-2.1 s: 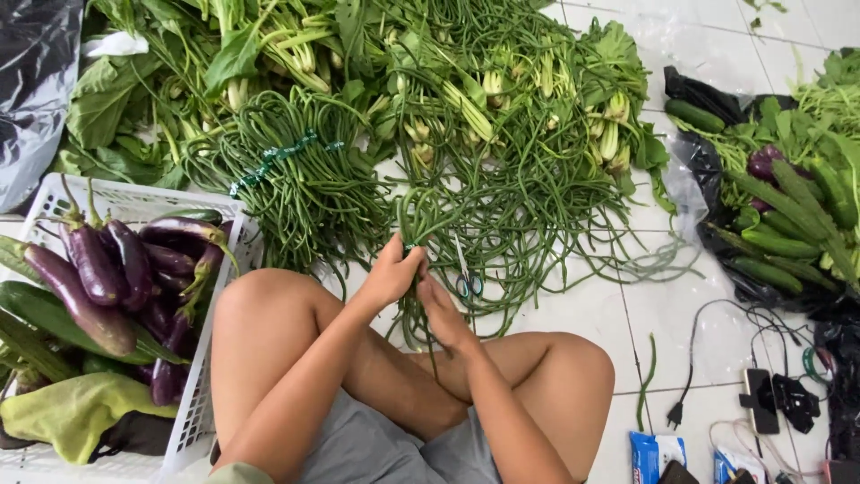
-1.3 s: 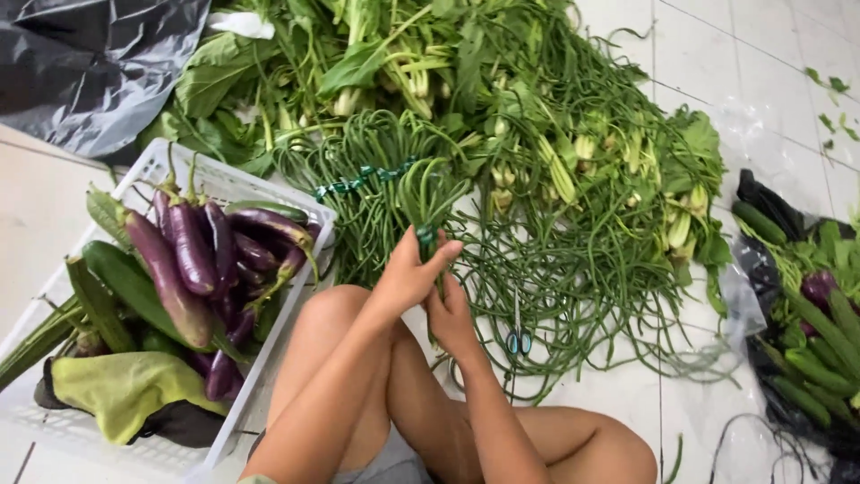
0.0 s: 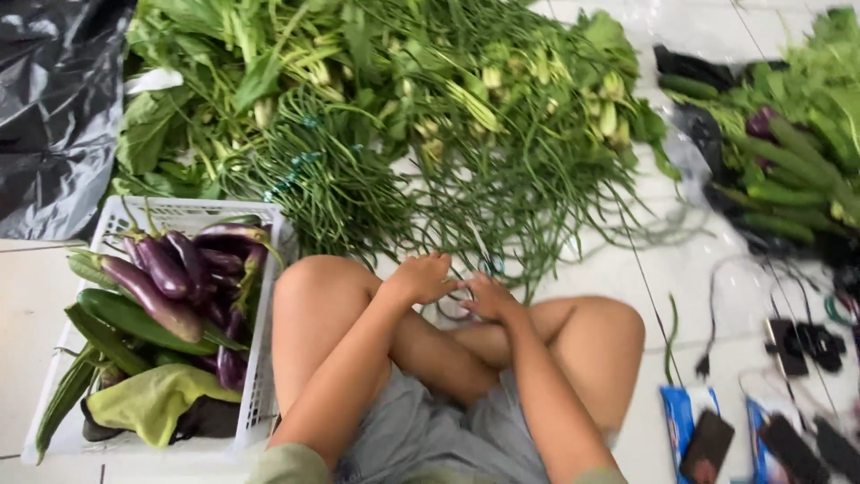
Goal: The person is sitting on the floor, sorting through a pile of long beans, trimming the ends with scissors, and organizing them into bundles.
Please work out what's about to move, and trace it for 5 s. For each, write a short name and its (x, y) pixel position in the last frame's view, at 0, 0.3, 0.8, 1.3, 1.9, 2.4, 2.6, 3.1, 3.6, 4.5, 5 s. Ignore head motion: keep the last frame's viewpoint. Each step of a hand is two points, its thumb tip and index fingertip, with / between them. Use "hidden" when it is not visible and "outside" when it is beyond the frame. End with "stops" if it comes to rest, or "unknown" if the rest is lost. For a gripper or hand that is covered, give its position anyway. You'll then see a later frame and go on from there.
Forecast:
roll of tape: (454, 304) (455, 313) (482, 327) (501, 331) (477, 261) (484, 253) (481, 259) (486, 248) stops
left hand: (459, 285)/(440, 270) (451, 294)/(432, 276) (467, 293)/(445, 270) (492, 328)/(476, 302) (480, 305)/(462, 278) (449, 297)/(433, 286) (457, 280)/(444, 268) (454, 247)/(453, 245) (447, 248)/(428, 221) (443, 292)/(428, 261) (422, 280)/(422, 267)
right hand: (454, 300)/(460, 285) (457, 294)/(466, 286) (472, 279)/(484, 277) (476, 283)/(478, 276) (466, 280)/(468, 272) (464, 285)/(464, 274) (464, 291)/(465, 280) (481, 262)/(475, 254) (490, 215)/(480, 211) (446, 75)/(483, 70) (430, 91)/(481, 76)

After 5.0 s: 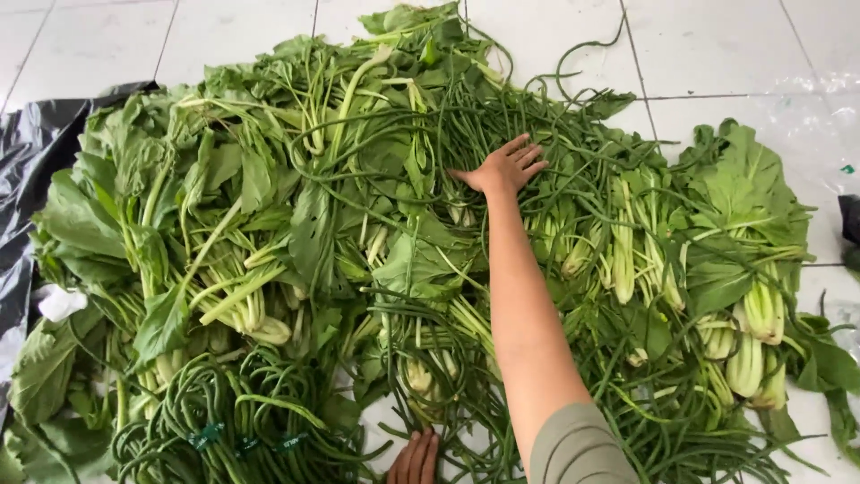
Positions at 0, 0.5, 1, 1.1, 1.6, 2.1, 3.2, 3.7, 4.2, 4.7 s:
handful of loose long beans: (500, 141) (499, 147) (497, 175) (508, 185) (536, 458) (510, 408) (533, 414) stops
left hand: (437, 452)/(437, 436) (463, 473)/(439, 432) (461, 463)/(442, 415) (459, 459)/(440, 410) (451, 402)/(430, 360) outside/(420, 459) (452, 465)/(435, 441) outside outside outside
right hand: (451, 172)/(527, 137) (462, 170)/(517, 146) (475, 188)/(501, 173) (484, 193)/(509, 185) (539, 390)/(586, 358) (519, 400)/(541, 361) (552, 472)/(554, 462) outside outside outside

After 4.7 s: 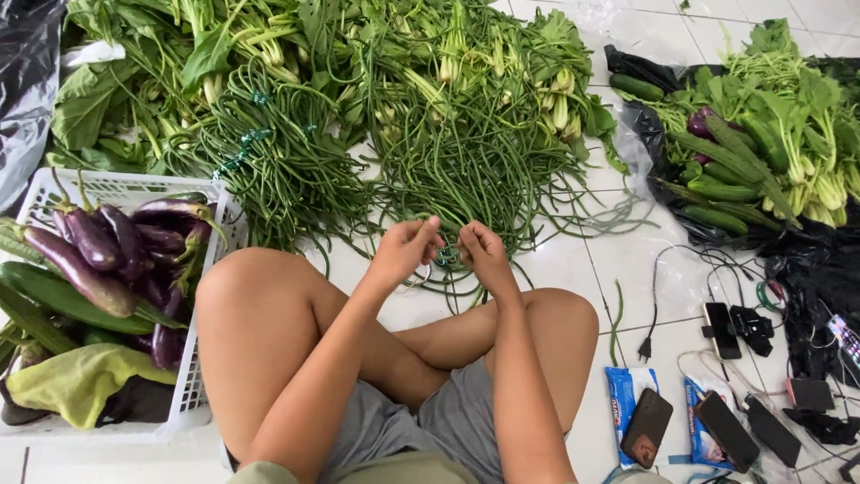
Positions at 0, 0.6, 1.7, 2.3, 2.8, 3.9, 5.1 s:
untied bunch of long beans: (441, 231) (382, 210) (343, 175) (415, 224) (410, 205) (418, 235) (405, 237)
left hand: (435, 219)/(438, 242) (381, 208)/(389, 213) (337, 192)/(350, 190) (414, 228)/(412, 219) (399, 203)/(398, 209) (396, 246)/(408, 234) (397, 246)/(388, 239)
right hand: (463, 225)/(458, 249) (451, 235)/(447, 239) (442, 218)/(437, 219) (483, 240)/(473, 240) (466, 224)/(462, 222) (546, 202)/(543, 197) (423, 231)/(419, 227)

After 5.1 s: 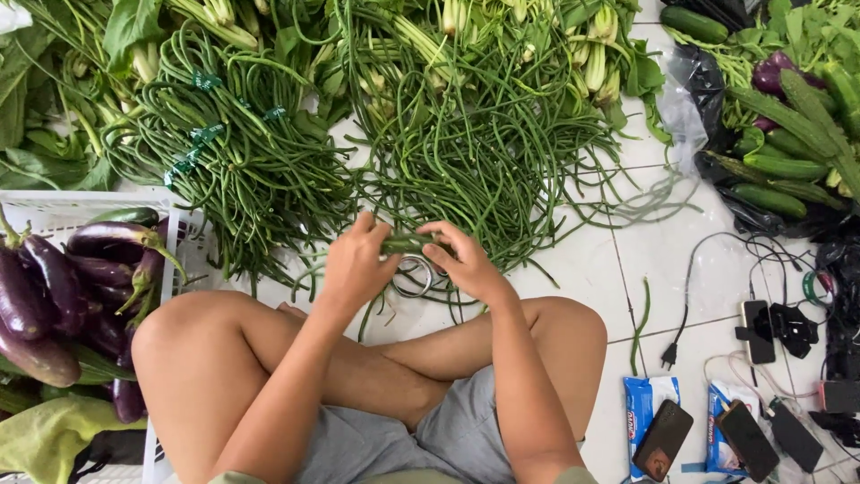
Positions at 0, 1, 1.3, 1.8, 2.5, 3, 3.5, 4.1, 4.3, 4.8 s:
untied bunch of long beans: (403, 243) (311, 173) (272, 154) (357, 228) (399, 243) (384, 270) (369, 230) (291, 170) (280, 161) (289, 159)
left hand: (394, 251)/(383, 243) (279, 193)/(299, 211) (222, 196)/(257, 204) (362, 245)/(360, 233) (396, 258)/(384, 229) (379, 219)/(360, 234) (356, 248)/(346, 253) (291, 196)/(294, 217) (275, 189)/(278, 215) (276, 185)/(292, 206)
right hand: (426, 242)/(421, 232) (469, 218)/(477, 218) (485, 200)/(489, 204) (515, 210)/(502, 220) (446, 242)/(436, 259) (432, 284)/(427, 303) (481, 209)/(460, 218) (444, 231)/(450, 228) (444, 217)/(450, 217) (488, 236)/(492, 229)

